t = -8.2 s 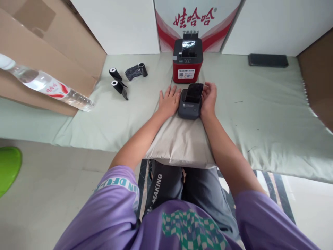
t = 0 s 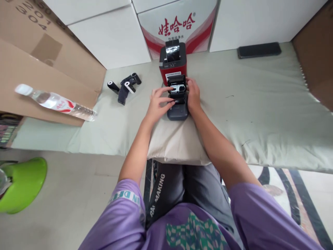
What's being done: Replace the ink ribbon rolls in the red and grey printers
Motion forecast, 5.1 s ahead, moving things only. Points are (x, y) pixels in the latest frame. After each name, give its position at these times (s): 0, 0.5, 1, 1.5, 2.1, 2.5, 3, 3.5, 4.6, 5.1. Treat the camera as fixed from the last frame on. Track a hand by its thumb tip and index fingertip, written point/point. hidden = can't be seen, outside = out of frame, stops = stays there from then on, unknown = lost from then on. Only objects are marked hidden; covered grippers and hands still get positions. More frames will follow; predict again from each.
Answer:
small grey printer: (177, 106) (176, 108) (177, 108) (176, 108) (173, 103) (209, 61) (208, 68) (206, 71) stops
red printer with black lid: (173, 62) (173, 62) (173, 62) (173, 62) (173, 62) (173, 62) (173, 62) (174, 65) (176, 96) (176, 94)
left hand: (174, 102)/(175, 102) (174, 99)/(176, 99) (174, 98)/(175, 89) (171, 94)/(171, 88) (161, 91)/(162, 89) (167, 93)/(166, 90) (168, 94)/(167, 91) unknown
right hand: (189, 79)/(182, 78) (181, 90)/(178, 89) (183, 93)/(180, 87) (190, 94)/(189, 93) (171, 111)/(188, 96) (204, 70)/(226, 57) (206, 71)/(232, 56) (173, 76)/(186, 59) (153, 192)/(157, 189) (156, 184)/(158, 179)

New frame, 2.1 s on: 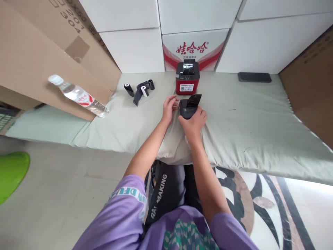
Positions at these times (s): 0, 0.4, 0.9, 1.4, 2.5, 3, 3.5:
small grey printer: (188, 109) (220, 80) (218, 85) stops
red printer with black lid: (187, 78) (187, 78) (187, 78) (188, 78) (190, 104) stops
right hand: (182, 116)/(198, 105) (212, 86)/(231, 78) (214, 87)/(236, 78) (185, 87)/(198, 75) (159, 191)/(163, 189) (161, 185)/(164, 180) (161, 185)/(165, 178)

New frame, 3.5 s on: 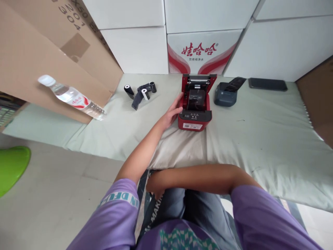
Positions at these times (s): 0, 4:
black ribbon roll with white core: (196, 101) (154, 90)
left hand: (183, 106)/(186, 97) (150, 92)/(156, 86)

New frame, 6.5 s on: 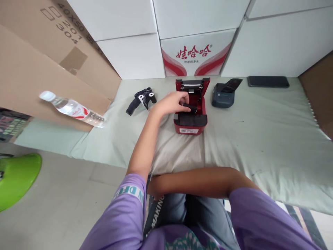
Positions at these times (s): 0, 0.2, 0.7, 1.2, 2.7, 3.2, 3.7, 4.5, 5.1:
left hand: (188, 110)/(187, 105) (191, 108)/(191, 105) (193, 104)/(189, 111) (191, 109)/(188, 111) (195, 113)/(196, 91) (197, 100)/(186, 112) (183, 93)/(187, 98) (191, 107)/(190, 107) (190, 101)/(186, 106)

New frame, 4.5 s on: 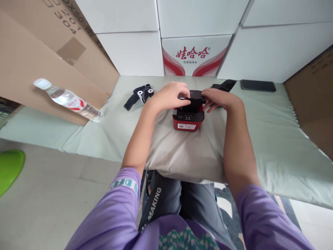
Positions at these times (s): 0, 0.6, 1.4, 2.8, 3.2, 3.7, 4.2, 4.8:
small grey printer: (219, 87) (219, 87) (219, 87) (219, 87) (215, 92) (183, 110) (183, 118) (184, 120)
red printer with black lid: (189, 112) (188, 111) (189, 111) hidden (185, 81) stops
left hand: (189, 102)/(188, 104) (189, 96)/(185, 102) (180, 109)/(185, 98) unknown
right hand: (200, 95)/(198, 99) (197, 100)/(196, 101) (196, 103)/(193, 100) unknown

